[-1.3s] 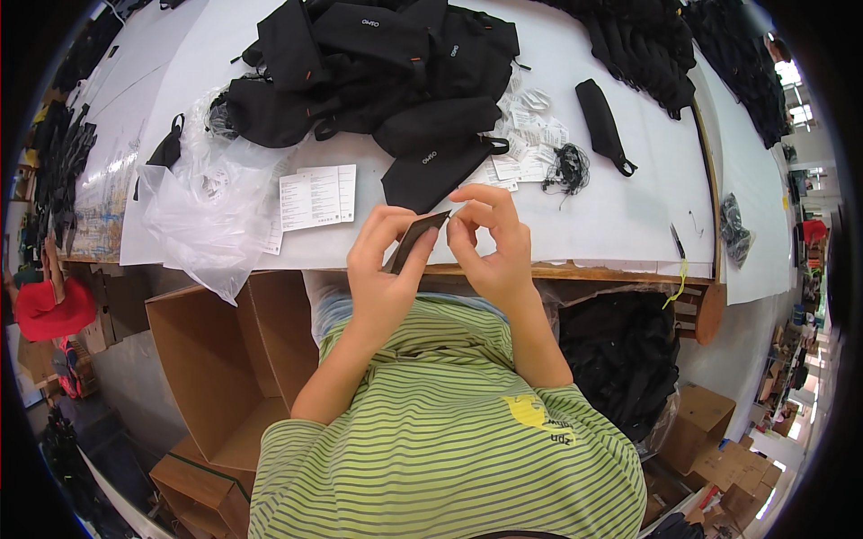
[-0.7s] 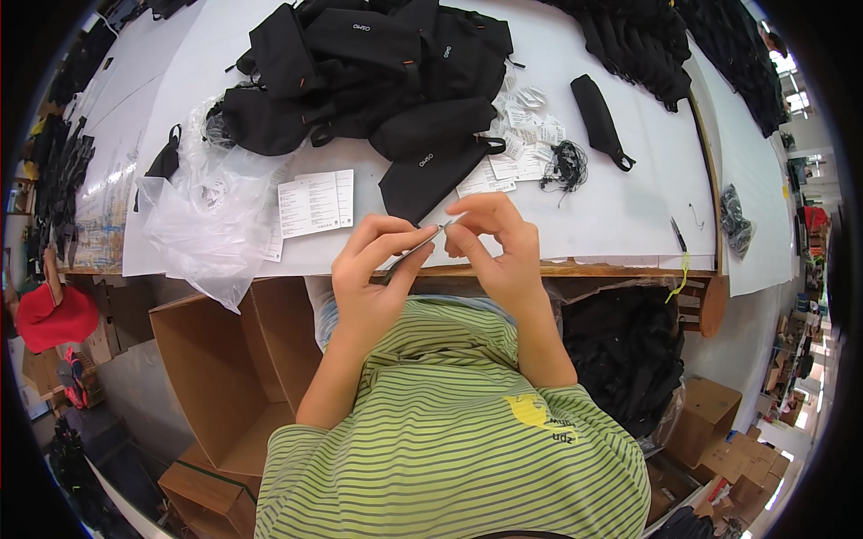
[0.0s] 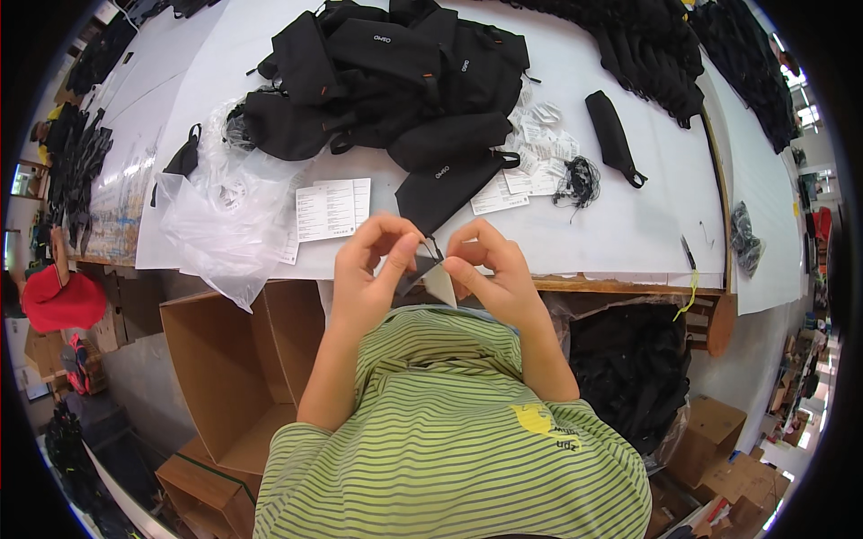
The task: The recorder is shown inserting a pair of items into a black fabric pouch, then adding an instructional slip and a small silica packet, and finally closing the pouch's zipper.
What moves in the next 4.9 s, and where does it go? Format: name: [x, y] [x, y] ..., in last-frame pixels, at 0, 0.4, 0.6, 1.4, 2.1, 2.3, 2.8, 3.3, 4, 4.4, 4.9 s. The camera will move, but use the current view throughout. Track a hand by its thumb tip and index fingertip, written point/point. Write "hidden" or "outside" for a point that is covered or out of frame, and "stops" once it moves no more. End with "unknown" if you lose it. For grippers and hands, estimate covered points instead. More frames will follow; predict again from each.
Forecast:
black fabric zipper pouch: [305, 59] [305, 59] [290, 65] [310, 183] [340, 181] [344, 183] [344, 177] [340, 183] [343, 184] [341, 185] [392, 204]
pair of black and white hang tags on a string: [429, 276] [448, 265] [459, 249] [343, 258] [362, 270] [362, 274] hidden hidden hidden hidden [447, 198]
left hand: [419, 241]/[418, 243] [337, 101]/[337, 79] [324, 108]/[322, 94] [338, 250]/[331, 240] [348, 255]/[353, 242] [352, 255]/[360, 245] [353, 239]/[352, 235] [370, 235]/[368, 234] [381, 247]/[376, 243] [382, 244]/[378, 242] [385, 162]/[415, 156]
right hand: [445, 266]/[448, 262] [457, 259]/[458, 255] [472, 248]/[471, 247] [353, 250]/[353, 242] [368, 259]/[367, 258] [371, 265]/[371, 264] [380, 246]/[383, 242] [404, 214]/[409, 220] [394, 228]/[397, 234] [385, 231]/[395, 237] [466, 190]/[470, 210]

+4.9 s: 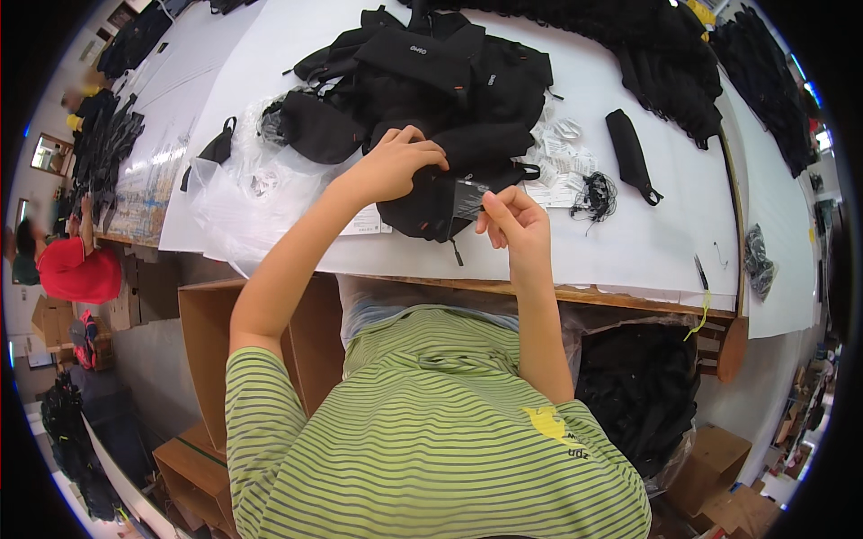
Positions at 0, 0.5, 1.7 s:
black fabric zipper pouch: [417, 198] [425, 200] [437, 213]
pair of black and white hang tags on a string: [468, 201] [504, 202] hidden
left hand: [412, 166]/[440, 162] [406, 176]/[411, 168] [421, 231]/[432, 220]
right hand: [486, 194]/[489, 213] [530, 194]/[527, 207] [472, 225]/[469, 213]

